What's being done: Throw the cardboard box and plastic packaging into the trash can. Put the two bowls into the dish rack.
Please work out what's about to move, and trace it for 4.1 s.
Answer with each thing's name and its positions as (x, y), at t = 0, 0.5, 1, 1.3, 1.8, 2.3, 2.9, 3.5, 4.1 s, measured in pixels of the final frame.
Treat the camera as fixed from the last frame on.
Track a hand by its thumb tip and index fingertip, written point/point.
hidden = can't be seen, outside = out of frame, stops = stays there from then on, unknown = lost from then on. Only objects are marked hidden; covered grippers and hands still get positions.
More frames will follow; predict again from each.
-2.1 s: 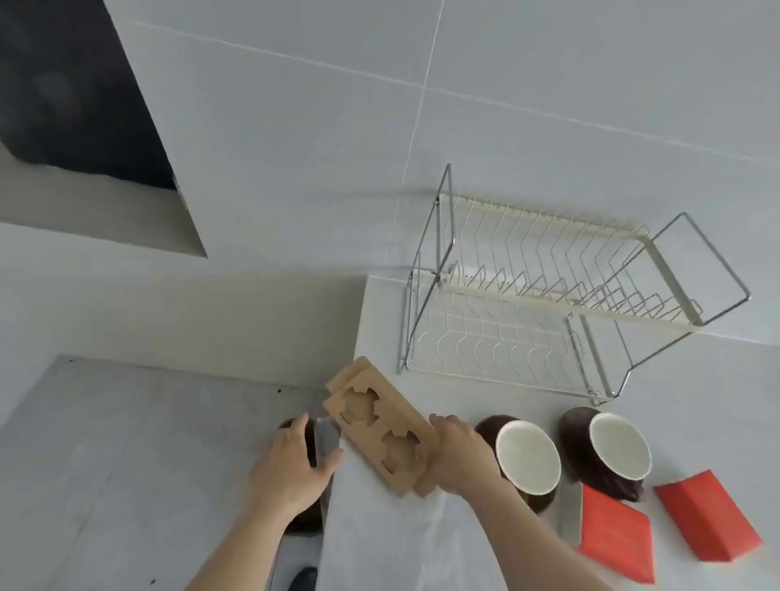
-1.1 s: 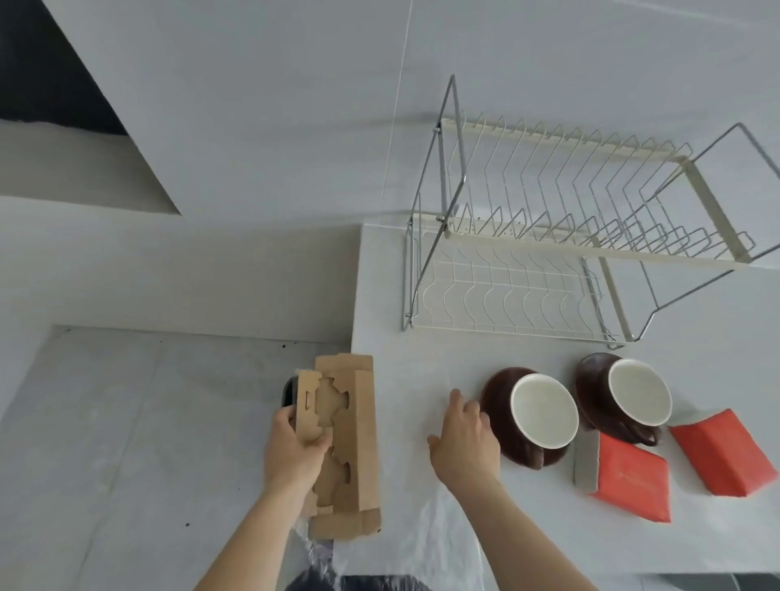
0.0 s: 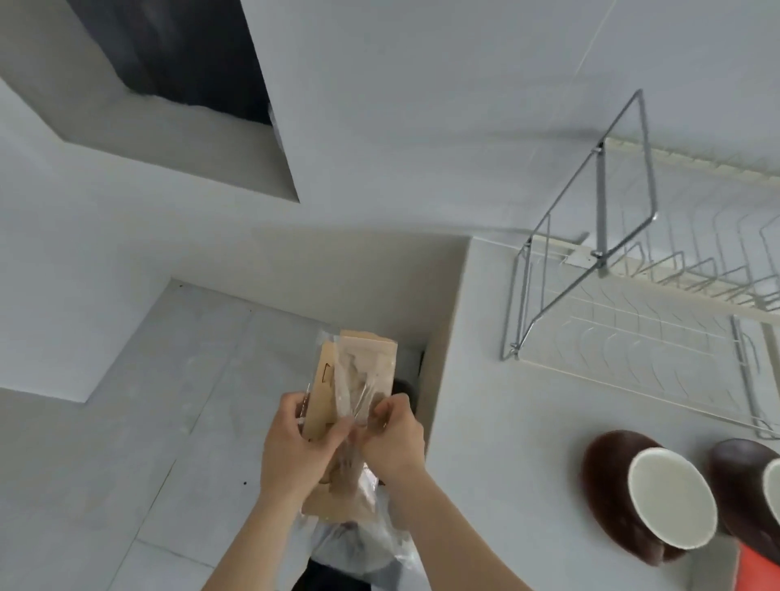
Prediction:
brown cardboard box: (347, 420) (354, 453) (371, 467) (369, 431) (369, 431) (369, 431) hidden hidden hidden
clear plastic packaging: (362, 475) (334, 460) (356, 487) (367, 467) (367, 467) (367, 467) hidden hidden hidden
brown and white cup with saucer: (654, 497) (654, 497) (654, 497) (654, 497) (654, 497) (654, 497) (654, 497) (632, 488) (673, 420)
left hand: (352, 416)/(317, 403) (331, 421)/(317, 408) (354, 437)/(342, 433) (350, 413)/(341, 410) (337, 400)/(332, 383) (360, 363)/(354, 331) (605, 474)/(570, 413) (637, 488)/(596, 479) (667, 420)/(631, 406)
right hand: (352, 428)/(376, 415) (344, 430)/(354, 419) (368, 438)/(369, 433) (379, 416)/(387, 411) (360, 405)/(377, 389) (381, 388)/(401, 360) (675, 505)/(699, 473) (694, 517)/(694, 522) (749, 446)/(739, 458)

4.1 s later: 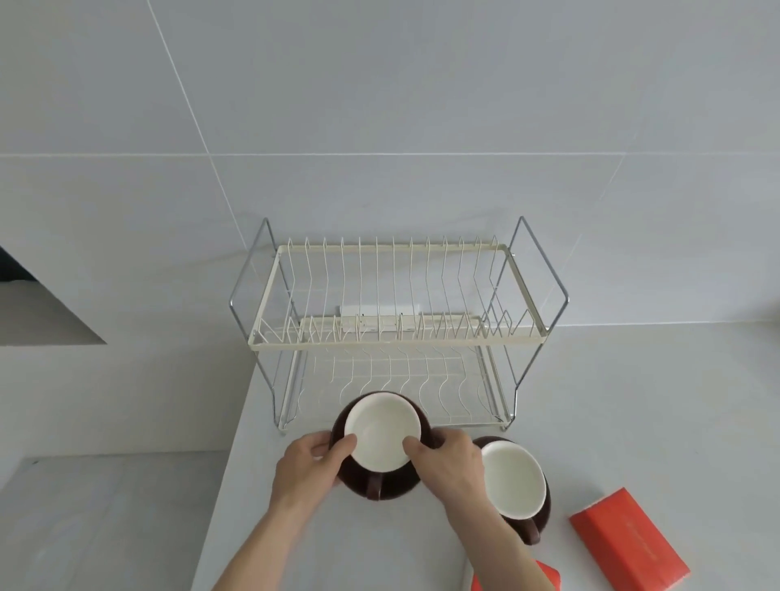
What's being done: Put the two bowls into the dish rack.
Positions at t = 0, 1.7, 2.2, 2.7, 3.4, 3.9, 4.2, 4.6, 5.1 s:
brown and white cup with saucer: (381, 441) (354, 337) stops
brown and white cup with saucer: (512, 486) (512, 486) (512, 486) (512, 486) (512, 486) (503, 484) (505, 485) (494, 470) (444, 400)
right hand: (411, 444)/(417, 456) (364, 326)/(402, 299) unknown

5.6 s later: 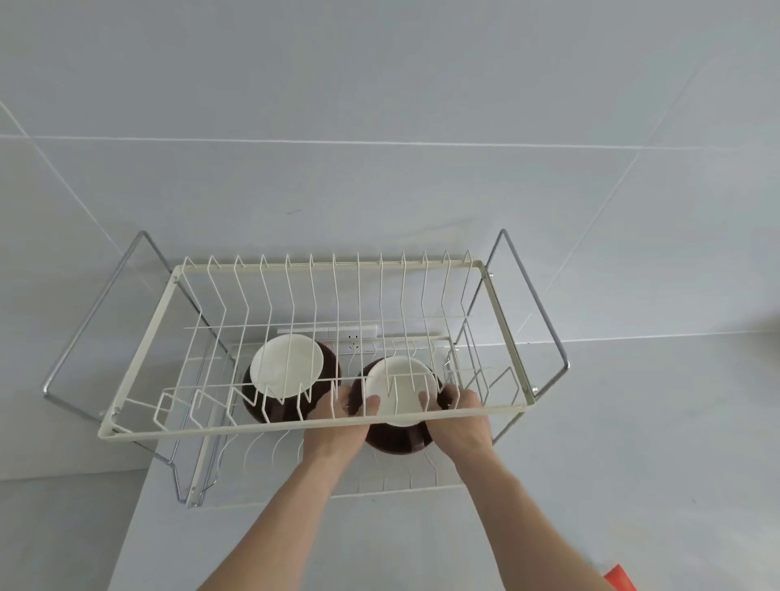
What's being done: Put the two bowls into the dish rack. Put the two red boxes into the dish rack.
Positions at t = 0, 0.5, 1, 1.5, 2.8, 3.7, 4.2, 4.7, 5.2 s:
brown and white cup with saucer: (399, 401) (401, 371) stops
red box: outside outside outside outside outside outside outside (525, 575) (519, 135)
red box: (619, 579) (619, 579) (619, 579) (619, 579) (619, 579) (619, 579) outside (637, 547) (757, 186)
left hand: (377, 399)/(370, 411) (383, 364)/(367, 381) (383, 363)/(369, 376) (379, 360)/(354, 331) (395, 442)/(351, 372) outside outside outside (596, 226)/outside
right hand: (425, 394)/(432, 404) (422, 357)/(426, 357) (420, 357)/(421, 370) (419, 356)/(439, 343) (411, 458)/(439, 400) outside outside outside/(704, 552) (765, 259)/outside

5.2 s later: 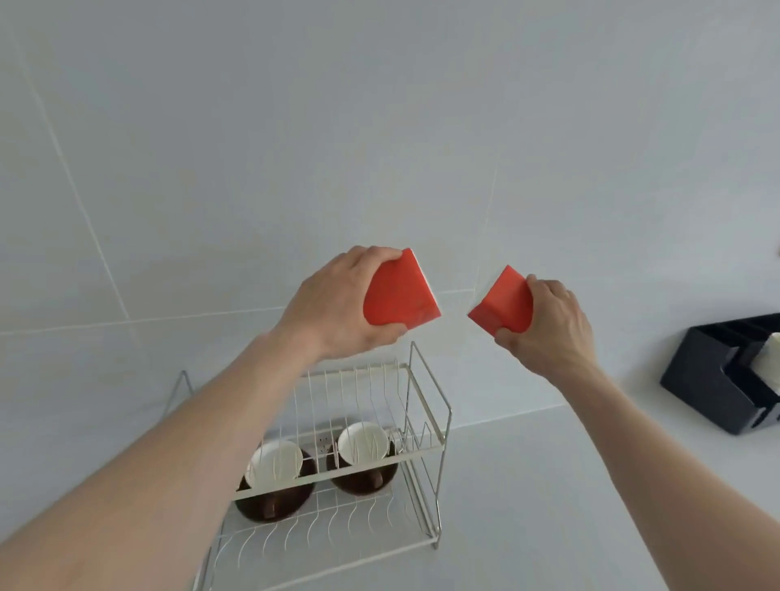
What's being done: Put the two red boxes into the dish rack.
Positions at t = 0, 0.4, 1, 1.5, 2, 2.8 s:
red box: (397, 291) (261, 298) (280, 418) (285, 432) stops
red box: (505, 303) (357, 285) (339, 395) (335, 402) stops
left hand: (404, 331)/(397, 254) (246, 329)/(244, 260) (266, 432)/(272, 373) (273, 442)/(283, 382) (277, 436)/(276, 384) (276, 432)/(276, 386)
right hand: (498, 335)/(531, 278) (363, 316)/(373, 252) (348, 417)/(342, 366) (348, 420)/(337, 370) (344, 421)/(339, 380) (341, 420)/(339, 385)

